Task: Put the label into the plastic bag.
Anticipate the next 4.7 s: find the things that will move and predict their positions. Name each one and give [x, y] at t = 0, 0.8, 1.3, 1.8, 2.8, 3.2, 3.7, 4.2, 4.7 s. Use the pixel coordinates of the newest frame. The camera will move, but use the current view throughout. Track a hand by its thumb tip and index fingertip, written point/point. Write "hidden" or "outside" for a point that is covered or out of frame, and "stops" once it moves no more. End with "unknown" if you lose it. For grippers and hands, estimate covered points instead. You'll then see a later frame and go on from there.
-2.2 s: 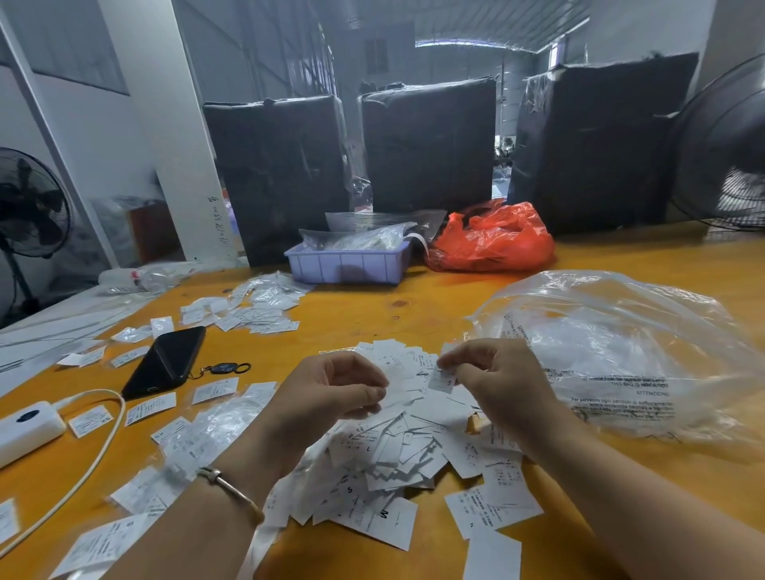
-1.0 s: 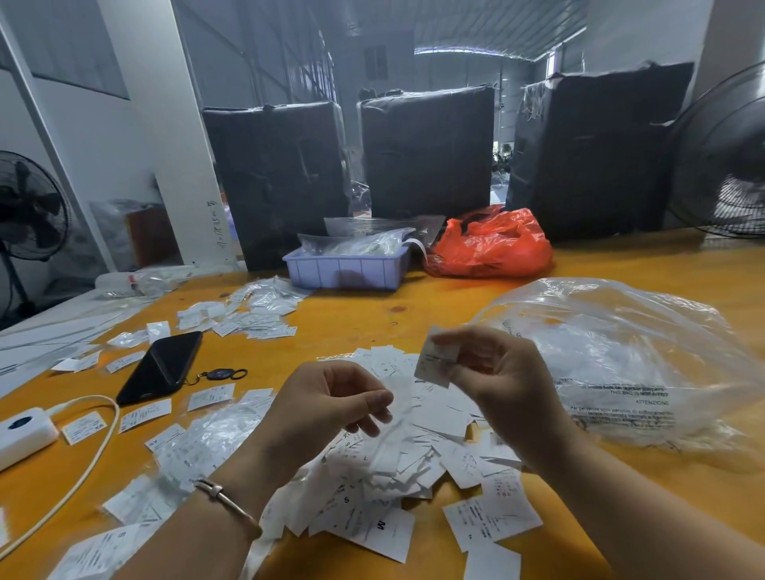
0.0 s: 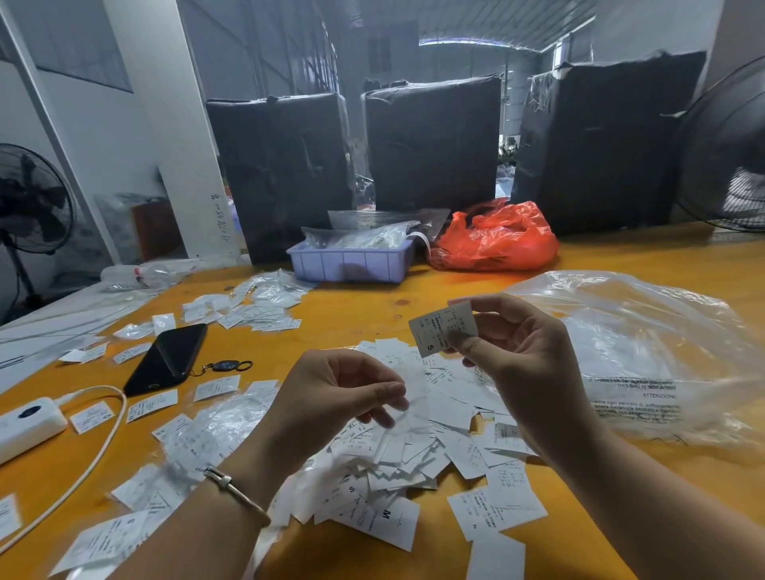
white printed label: [442, 329] [427, 348] [423, 358] [408, 375] hidden hidden hidden hidden hidden
small clear plastic bag: [409, 392] [410, 395] [411, 397] [404, 395] [298, 418] hidden hidden hidden hidden
small clear plastic bag: hidden hidden hidden hidden hidden hidden [552, 329] [412, 371] [392, 379]
left hand: [403, 391]/[400, 387] [403, 390]/[400, 387] [404, 389]/[401, 387] [405, 387]/[405, 388] [301, 368]/[306, 380] [274, 391]/[290, 394] [358, 393]/[379, 389] [415, 393]/[410, 347] [386, 386]/[384, 388]
right hand: [449, 331]/[453, 308] [434, 351]/[423, 319] [434, 357]/[419, 334] [424, 357]/[409, 326] [534, 329]/[524, 325] [568, 362]/[563, 355] [548, 319]/[537, 321] [426, 374]/[411, 380] [429, 426]/[436, 403]

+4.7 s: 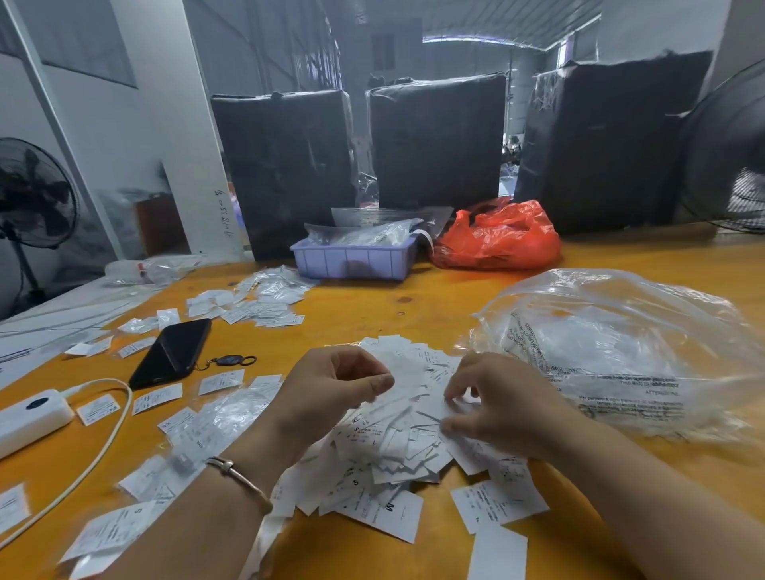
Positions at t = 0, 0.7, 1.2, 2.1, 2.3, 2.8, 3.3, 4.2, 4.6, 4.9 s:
white printed label: [452, 408] [449, 350] [419, 376] [459, 319] [456, 324] [454, 335] [445, 366] [452, 350] [431, 379] [427, 388]
small clear plastic bag: [396, 374] [401, 378] [395, 364] [406, 376] [404, 367] [407, 368] [406, 381] [409, 381] [407, 390] [407, 395]
left hand: [390, 381]/[389, 383] [388, 383]/[390, 372] [391, 362]/[385, 357] [398, 369]/[398, 378] [392, 361]/[398, 368] [394, 365]/[397, 369] [402, 373]/[399, 373] [403, 375]/[400, 372] [402, 380]/[402, 377] [409, 390]/[403, 384]
right hand: [433, 421]/[440, 399] [452, 360]/[457, 355] [410, 384]/[407, 382] [462, 334]/[456, 299] [459, 338]/[454, 305] [457, 342]/[442, 316] [449, 359]/[427, 351] [465, 350]/[441, 334] [443, 368]/[423, 372] [435, 380]/[411, 356]

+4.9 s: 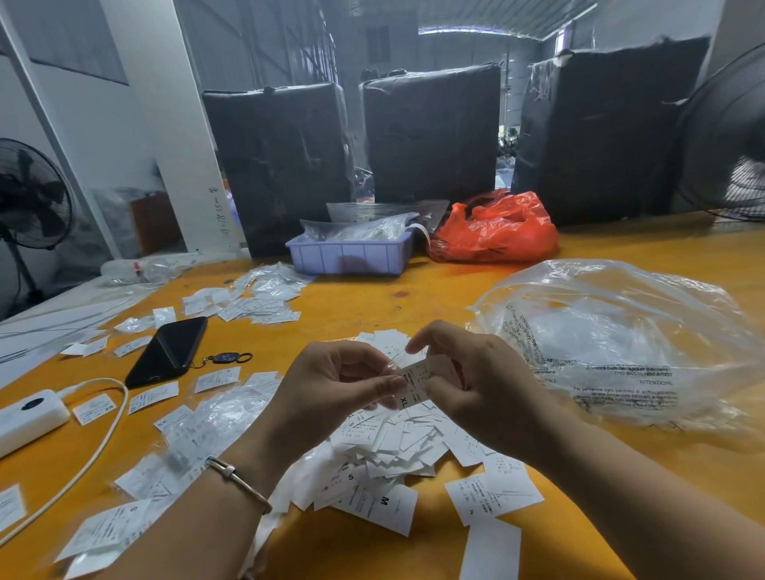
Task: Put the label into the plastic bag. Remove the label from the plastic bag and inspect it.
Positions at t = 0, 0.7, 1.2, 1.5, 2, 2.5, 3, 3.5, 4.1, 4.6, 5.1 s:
white printed label: [421, 381] [400, 368] [420, 368] [462, 304] [425, 333] [420, 340] [420, 348] [426, 367] [417, 389] [390, 405] [345, 391]
small clear plastic bag: [400, 389] [393, 378] [399, 366] [406, 380] [410, 390] [411, 391] [409, 393] [407, 393] [403, 403] [390, 405] [345, 391]
left hand: [402, 384]/[397, 378] [395, 369]/[394, 364] [392, 359]/[393, 365] [399, 377]/[396, 370] [406, 384]/[404, 373] [405, 388]/[403, 375] [402, 386]/[401, 374] [401, 384]/[402, 375] [409, 393]/[410, 384] [403, 378]/[404, 376] [359, 357]/[355, 364]
right hand: [429, 374]/[404, 350] [397, 371]/[396, 360] [418, 356]/[417, 363] [458, 305]/[453, 262] [427, 336]/[427, 299] [426, 336]/[424, 327] [427, 342]/[429, 344] [446, 357]/[438, 360] [423, 380]/[415, 382] [417, 369]/[400, 367] [535, 323]/[524, 320]

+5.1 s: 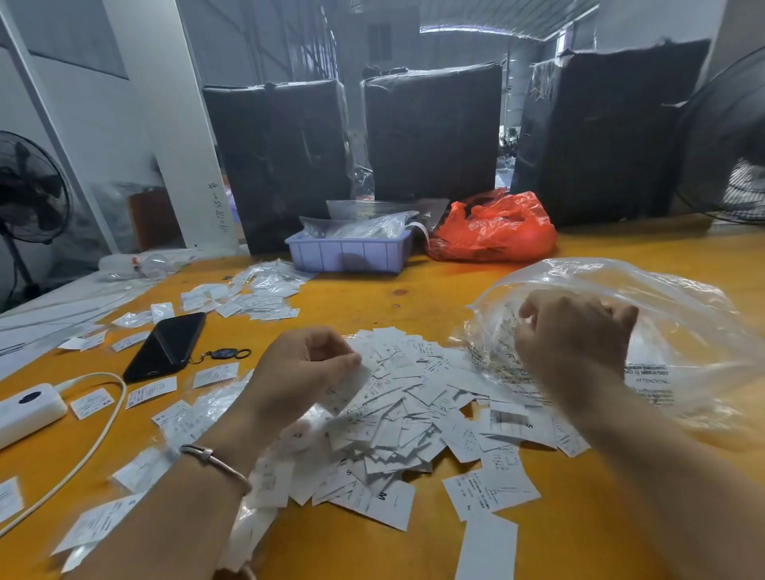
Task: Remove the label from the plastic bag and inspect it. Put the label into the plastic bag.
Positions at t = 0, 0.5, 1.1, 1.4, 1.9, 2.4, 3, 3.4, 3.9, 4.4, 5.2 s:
small clear plastic bag: [344, 387] [297, 412] hidden hidden hidden hidden hidden hidden hidden hidden hidden
small clear plastic bag: hidden hidden hidden [516, 323] [416, 375] [410, 358] [394, 357] [382, 345] [391, 349] stops
white printed label: hidden hidden hidden hidden hidden hidden hidden hidden hidden [440, 379] [434, 359]
left hand: [358, 353]/[355, 360] [293, 376]/[302, 391] [323, 360]/[332, 366] [359, 363]/[367, 368] [405, 381]/[396, 384] [406, 386]/[396, 356] [382, 359]/[373, 351] [381, 351]/[388, 361] [385, 359]/[392, 366] [391, 364]/[394, 372] [393, 367]/[394, 375]
right hand: [534, 322]/[523, 319] [575, 354]/[560, 357] [548, 327]/[543, 333] [504, 308]/[506, 309] [405, 397]/[405, 375] [433, 357]/[432, 319] [440, 422]/[444, 396] [426, 400]/[417, 368] [410, 390]/[430, 374] [433, 392]/[434, 362] [454, 348]/[459, 359]

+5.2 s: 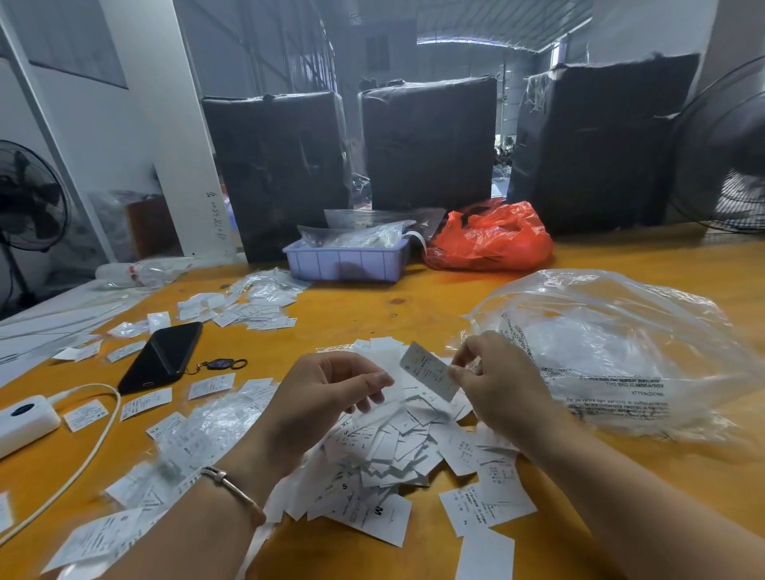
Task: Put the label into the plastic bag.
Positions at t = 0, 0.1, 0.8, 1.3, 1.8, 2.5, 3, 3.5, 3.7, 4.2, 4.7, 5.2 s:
small clear plastic bag: [390, 366] [390, 366] [395, 396] [398, 404] [393, 409] [390, 411] [381, 415] [298, 424] hidden hidden hidden hidden
white printed label: [430, 371] [443, 351] [440, 320] [409, 350] [410, 379] [390, 411] [381, 415] hidden hidden hidden hidden hidden
left hand: [389, 379]/[390, 387] [390, 378]/[391, 387] [403, 394]/[391, 388] [406, 399]/[396, 396] [411, 400]/[399, 402] [402, 391]/[397, 396] [394, 381]/[395, 370] [307, 375]/[310, 385] [297, 391]/[302, 402] [346, 373]/[334, 382] [391, 419]/[386, 401] [392, 434]/[390, 402]
right hand: [450, 360]/[455, 370] [459, 347]/[462, 356] [457, 320]/[463, 316] [428, 343]/[430, 337] [429, 362]/[422, 359] [406, 374]/[398, 369] [415, 381]/[400, 366] [541, 345]/[543, 330] [556, 356]/[552, 346] [557, 352]/[552, 335] [560, 355]/[544, 351] [553, 349]/[543, 348]

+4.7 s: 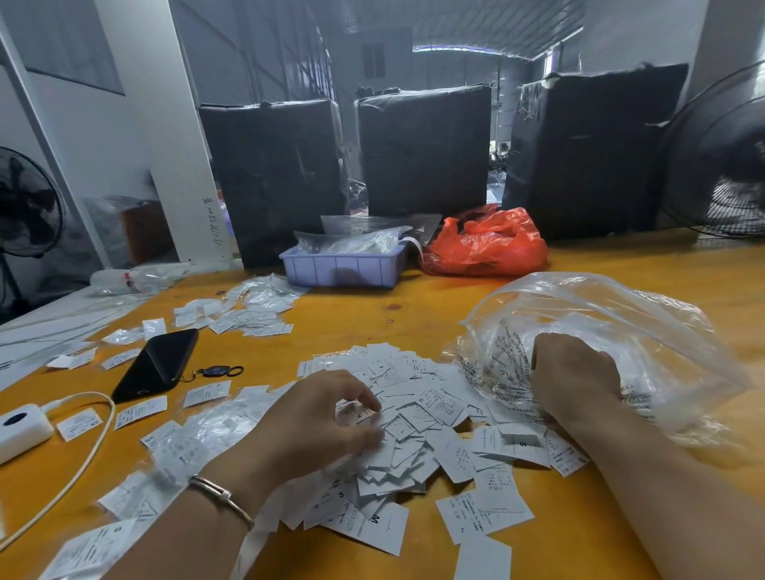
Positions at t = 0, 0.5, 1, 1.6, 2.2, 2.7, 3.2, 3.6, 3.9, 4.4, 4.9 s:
small clear plastic bag: hidden hidden hidden [437, 383] [411, 378] [397, 410] [372, 371] [374, 369] [377, 372] [391, 380] [398, 381]
white printed label: hidden hidden hidden hidden hidden hidden [443, 404] [443, 404] [437, 404] [448, 349] [428, 333]
left hand: [388, 426]/[383, 408] [389, 441]/[387, 408] [390, 439]/[386, 410] [391, 394]/[386, 382] [399, 408]/[404, 395] [406, 395]/[400, 412] [369, 372]/[360, 378] [363, 370]/[363, 371] [364, 374]/[364, 376] [377, 385]/[375, 381] [393, 394]/[385, 380]
right hand: [555, 360]/[540, 357] [548, 355]/[538, 354] [554, 361]/[538, 358] [454, 354]/[451, 347] [418, 394]/[402, 347] [404, 389]/[407, 401] [444, 389]/[452, 391] [419, 402]/[432, 371] [415, 416]/[428, 393] [442, 353]/[449, 351] [439, 319]/[439, 328]

